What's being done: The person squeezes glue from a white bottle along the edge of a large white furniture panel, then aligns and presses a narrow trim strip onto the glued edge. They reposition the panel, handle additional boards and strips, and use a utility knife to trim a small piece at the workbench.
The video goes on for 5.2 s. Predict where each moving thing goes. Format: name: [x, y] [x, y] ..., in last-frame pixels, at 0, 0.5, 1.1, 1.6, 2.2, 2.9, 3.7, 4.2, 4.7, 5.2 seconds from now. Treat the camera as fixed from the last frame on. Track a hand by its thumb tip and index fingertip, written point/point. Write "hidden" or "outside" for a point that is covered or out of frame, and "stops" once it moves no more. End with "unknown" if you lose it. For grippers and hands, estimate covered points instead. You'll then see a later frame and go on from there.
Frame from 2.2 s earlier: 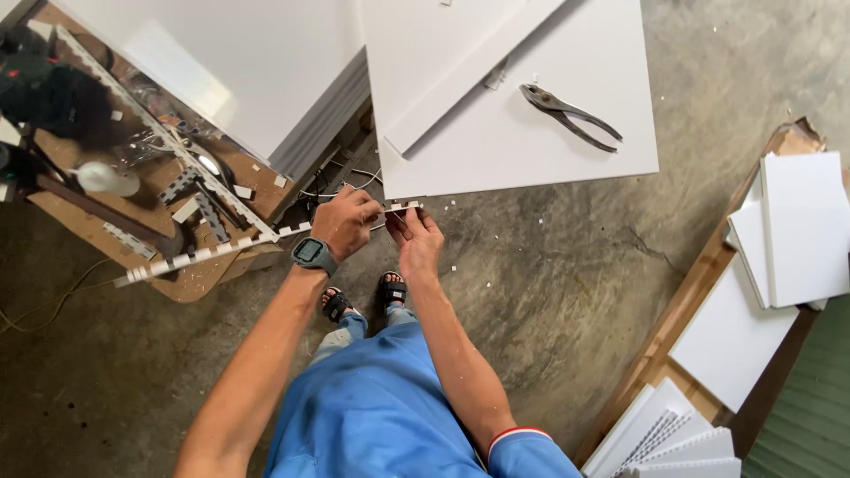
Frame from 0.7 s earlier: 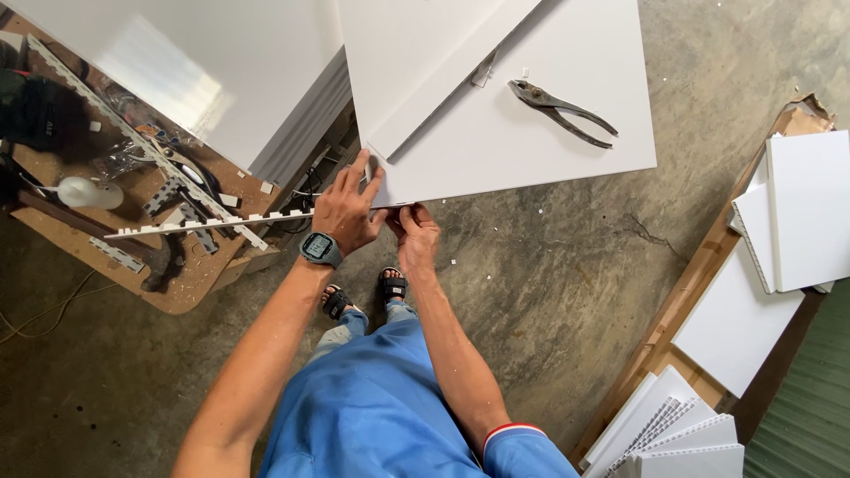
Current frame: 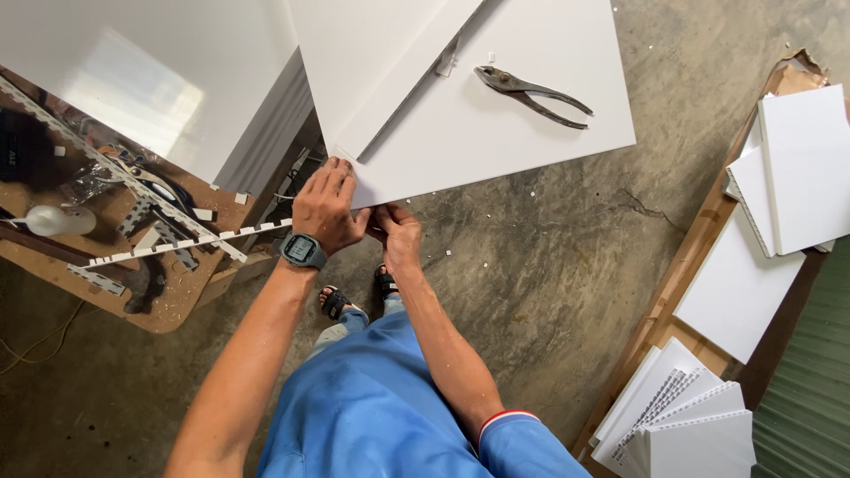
long white notched trim strip: [247, 231] [250, 234] [251, 255] [202, 334] [167, 411] [60, 468] [105, 413] [211, 323] [310, 178] [409, 14]
left hand: [363, 209]/[349, 170] [340, 216]/[332, 202] [348, 225]/[347, 229] [204, 313]/[200, 299] [167, 327]/[157, 323] [19, 403]/outside [106, 368]/[105, 331] [174, 225]/[165, 189] [324, 42]/outside outside
right hand: [383, 207]/[377, 201] [381, 199]/[377, 199] [384, 214]/[379, 209] [334, 191]/[322, 172] [315, 211]/[299, 201] [161, 244]/[165, 199] [143, 291]/[144, 254] [488, 166]/[494, 143] [532, 85]/[523, 50] outside

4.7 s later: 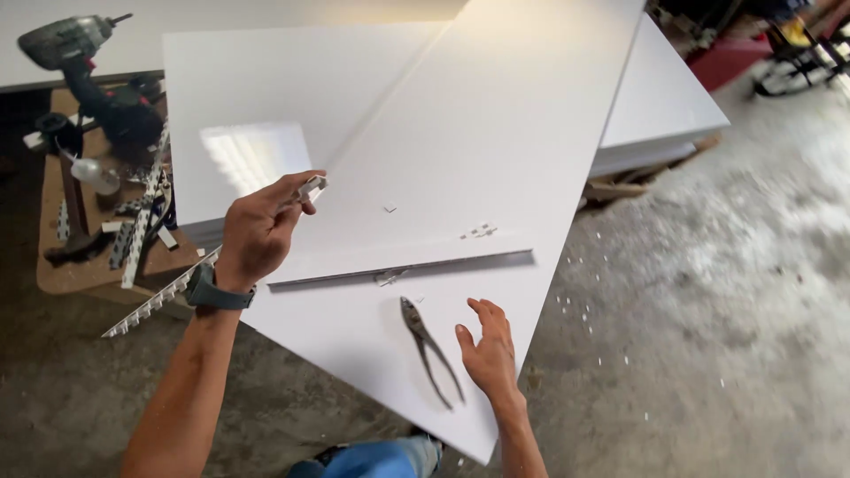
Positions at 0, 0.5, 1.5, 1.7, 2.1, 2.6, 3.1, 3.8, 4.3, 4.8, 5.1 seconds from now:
long white notched trim strip: [202, 266] [359, 225] [462, 203] [475, 203] [464, 219] [509, 264] [557, 440] outside outside outside outside
blue and black utility knife: hidden [621, 13] [621, 13] [621, 13] [607, 46] [609, 20] [593, 201] outside outside outside outside
left hand: [292, 205]/[316, 173] [459, 181]/[473, 159] [494, 169]/[507, 147] [489, 186]/[501, 159] [484, 194]/[492, 171] [498, 192]/[495, 167] [507, 415]/[492, 400] outside outside [51, 369]/[58, 376] [70, 318]/[76, 329]
right hand: [460, 330]/[471, 303] [497, 214]/[494, 190] [532, 139]/[531, 123] [554, 97]/[565, 85] [585, 78]/[598, 61] [589, 40]/[582, 31] [564, 150]/[519, 169] outside outside [123, 374]/[133, 358] [109, 333]/[112, 316]

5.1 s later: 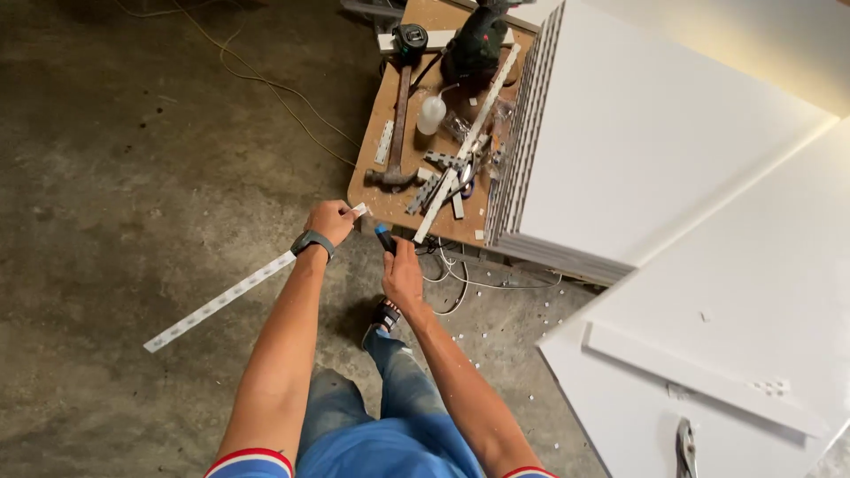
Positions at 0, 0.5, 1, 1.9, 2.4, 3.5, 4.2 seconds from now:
long white notched trim strip: [259, 276] [256, 242] [258, 236] [253, 231] [251, 230] [247, 232] [240, 232]
blue and black utility knife: [389, 246] [374, 202] [367, 201] stops
left hand: [356, 212]/[351, 222] [359, 200]/[357, 205] [363, 195]/[356, 197] [357, 195]/[354, 194] [354, 197]/[349, 197] stops
right hand: [387, 252]/[395, 237] [379, 231]/[389, 221] [380, 230]/[390, 214] [378, 230]/[386, 215] [375, 228]/[385, 226] [377, 233]/[385, 232] [374, 235]/[383, 235]

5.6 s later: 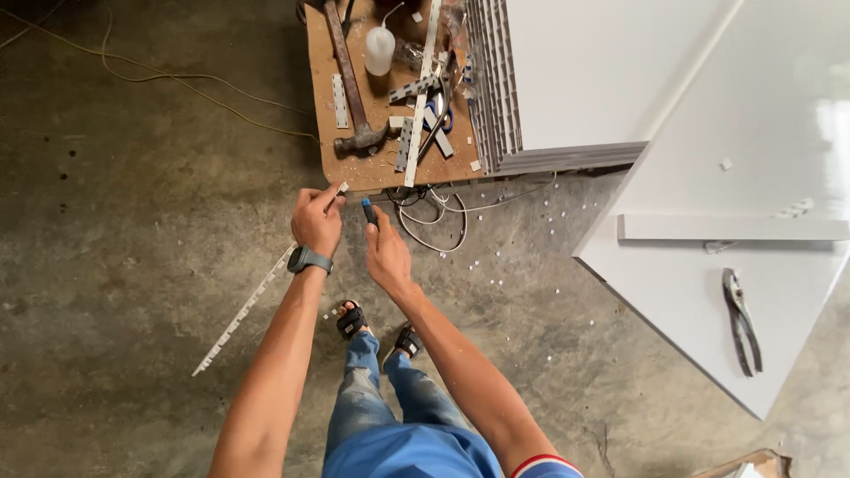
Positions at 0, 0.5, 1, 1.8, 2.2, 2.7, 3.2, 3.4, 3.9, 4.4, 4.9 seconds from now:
long white notched trim strip: [271, 276] [254, 277] [256, 280] [248, 280] [259, 285] [252, 279] [267, 278] stops
right hand: [370, 226]/[376, 208] [375, 219]/[376, 215] [373, 221]/[374, 218] [370, 219]/[376, 222] [368, 217]/[375, 221] [366, 218]/[374, 219] [376, 225]/[376, 229] [374, 230]/[377, 228] [365, 227]/[367, 227] [371, 223]/[370, 223] [358, 228]/[362, 227]

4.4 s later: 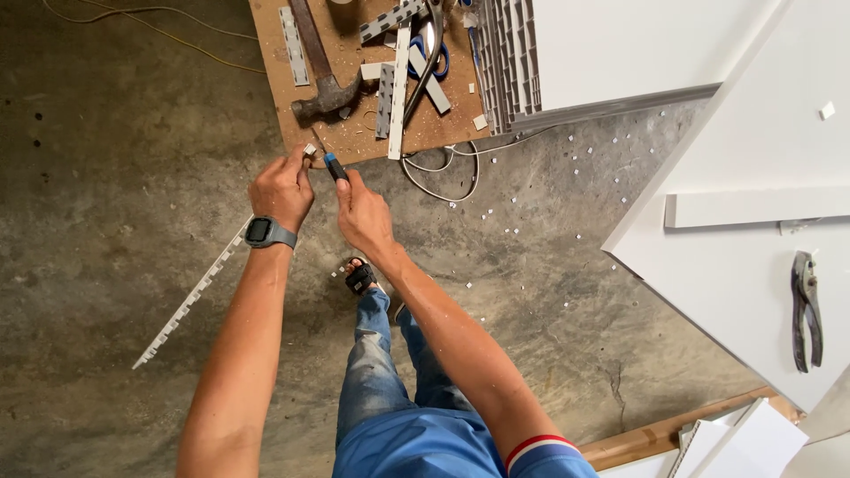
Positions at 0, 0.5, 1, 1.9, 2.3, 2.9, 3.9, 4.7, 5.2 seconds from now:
long white notched trim strip: [224, 255] [228, 255] [229, 252] [238, 255] [227, 250] [240, 261] [240, 324] [255, 318] [298, 335]
blue and black utility knife: [337, 171] [332, 175] [339, 174] [334, 177] [333, 174] [336, 185] [353, 214] [443, 18] [444, 54]
left hand: [303, 162]/[303, 144] [299, 162]/[300, 141] [296, 160]/[299, 144] [295, 155]/[295, 139] [295, 161]/[296, 142] [293, 157]/[291, 142] [331, 199]/[350, 203] [217, 179]/[242, 229] [325, 195]/[302, 235]
right hand: [341, 180]/[343, 177] [325, 188]/[333, 184] [323, 189]/[334, 191] [324, 194]/[338, 192] [323, 190]/[336, 189] [328, 201]/[344, 193] [364, 201]/[372, 194] [423, 51]/[461, 36] [324, 274]/[318, 231]

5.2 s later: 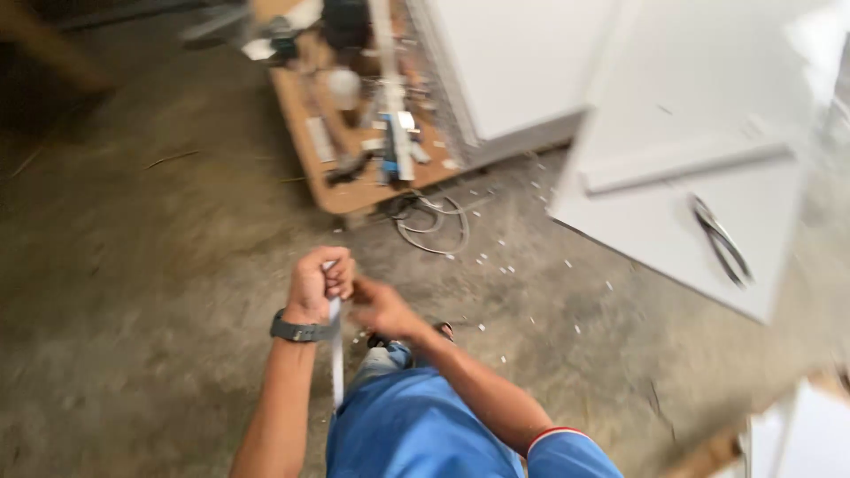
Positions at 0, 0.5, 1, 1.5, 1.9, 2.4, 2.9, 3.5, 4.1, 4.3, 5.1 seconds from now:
long white notched trim strip: [336, 352] [460, 316] [426, 252] [421, 199] [420, 193] [432, 184] [430, 198] [438, 176] [456, 182] [462, 186] [487, 183]
left hand: [336, 246]/[326, 278] [482, 260]/[490, 260] [474, 260]/[505, 251] [460, 217]/[493, 214] [471, 213]/[497, 200] [483, 216]/[502, 178] [512, 218]/[540, 197] [527, 228]/[547, 205] [541, 225]/[558, 206] [547, 228]/[560, 209] [547, 225]/[561, 201]
right hand: [350, 317]/[341, 286] [455, 316]/[461, 306] [520, 252]/[517, 244] [510, 226]/[514, 223] [519, 220]/[515, 217] [519, 220]/[515, 218] [528, 218]/[512, 219] [538, 224]/[524, 220] [535, 229]/[524, 227] [539, 231]/[528, 227] [562, 236]/[590, 214]

